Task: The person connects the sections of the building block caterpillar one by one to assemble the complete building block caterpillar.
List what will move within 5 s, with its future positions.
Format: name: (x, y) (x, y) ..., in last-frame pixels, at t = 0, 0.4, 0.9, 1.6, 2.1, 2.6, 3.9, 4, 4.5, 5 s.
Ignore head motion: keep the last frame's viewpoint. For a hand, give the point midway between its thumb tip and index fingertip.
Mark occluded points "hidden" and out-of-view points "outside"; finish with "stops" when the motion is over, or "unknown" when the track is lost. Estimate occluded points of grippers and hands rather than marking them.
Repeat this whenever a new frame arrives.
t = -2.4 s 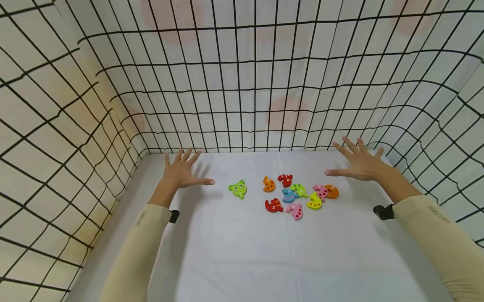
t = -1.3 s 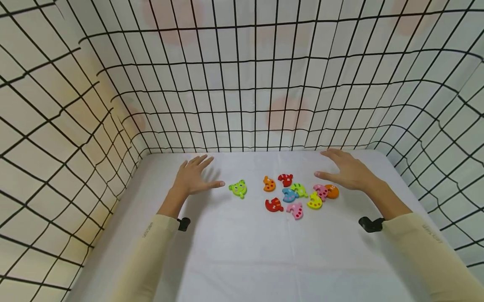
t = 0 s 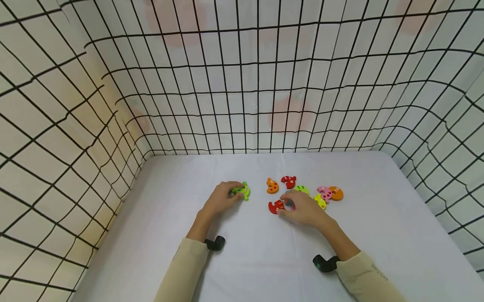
red spotted caterpillar block: (276, 207) (277, 207) (270, 205) (258, 203) (255, 201) (254, 202) (251, 202) stops
orange spotted caterpillar block: (272, 186) (272, 186) (272, 186) (272, 186) (272, 186) (272, 186) (273, 195) (272, 195) (272, 198) (269, 201)
right hand: (282, 205) (279, 207) (271, 204) (259, 202) (256, 200) (256, 201) (271, 196) (271, 196) (271, 198) (268, 200)

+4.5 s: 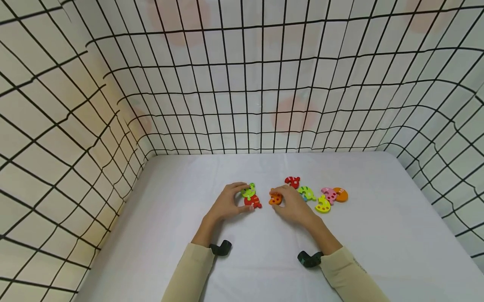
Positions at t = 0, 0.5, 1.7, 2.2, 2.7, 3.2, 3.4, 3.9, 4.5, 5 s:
orange spotted caterpillar block: (275, 199) (272, 201) (262, 205) (261, 206) (259, 207) (260, 206) (260, 206) stops
pink spotted caterpillar block: (305, 213) (305, 213) (305, 213) (305, 213) (304, 213) (303, 213) (304, 214) (303, 215) (293, 202) (275, 195)
right hand: (274, 199) (272, 201) (261, 206) (262, 206) (282, 204) (305, 211) (305, 215) (305, 215) (296, 204) (278, 197)

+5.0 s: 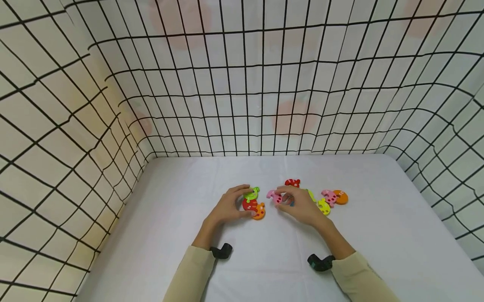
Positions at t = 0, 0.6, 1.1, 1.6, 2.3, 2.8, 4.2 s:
pink spotted caterpillar block: (275, 197) (266, 201) stops
right hand: (278, 199) (268, 203) (268, 205) (268, 207) (289, 199) (306, 197) (308, 192)

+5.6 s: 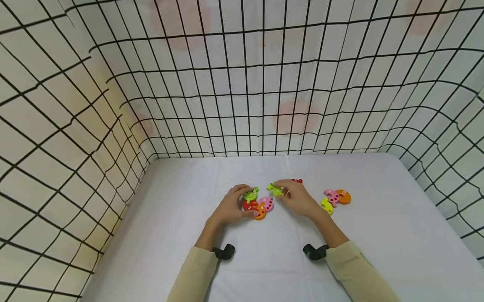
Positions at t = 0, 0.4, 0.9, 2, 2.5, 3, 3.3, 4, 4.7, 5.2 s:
blue spotted caterpillar block: hidden hidden hidden (300, 200) (300, 200) (301, 201) (300, 201) (292, 199) (281, 201) (281, 201)
right hand: (278, 191) (275, 196) (275, 198) (297, 199) (299, 201) (300, 201) (300, 201) (292, 198) (281, 200) (281, 202)

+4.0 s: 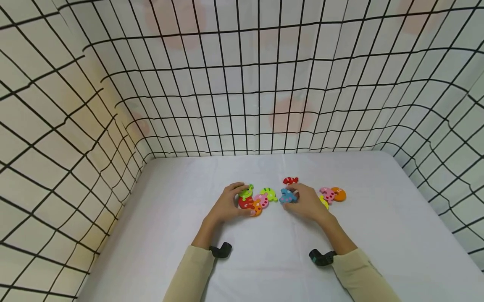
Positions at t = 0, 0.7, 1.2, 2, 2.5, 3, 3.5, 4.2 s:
blue spotted caterpillar block: (288, 197) (278, 199) stops
yellow spotted caterpillar block: hidden hidden hidden hidden (321, 203) (313, 206) (310, 206) (300, 201)
right hand: (288, 196) (277, 198) (277, 200) (298, 196) (320, 201) (313, 205) (310, 206) (300, 201)

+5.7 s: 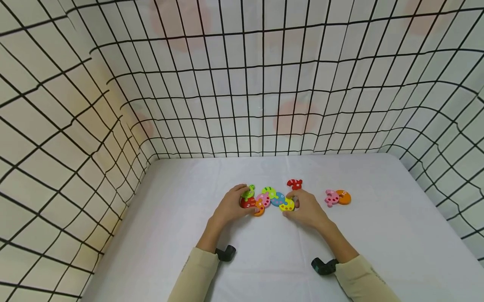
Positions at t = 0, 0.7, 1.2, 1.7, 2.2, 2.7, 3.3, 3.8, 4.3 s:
red spotted caterpillar block: (295, 184) (295, 184) (295, 184) (295, 186) (296, 185) (296, 185) (292, 191) stops
right hand: (288, 205) (302, 196) (306, 191) (296, 187) (295, 187) (298, 187) (293, 193) stops

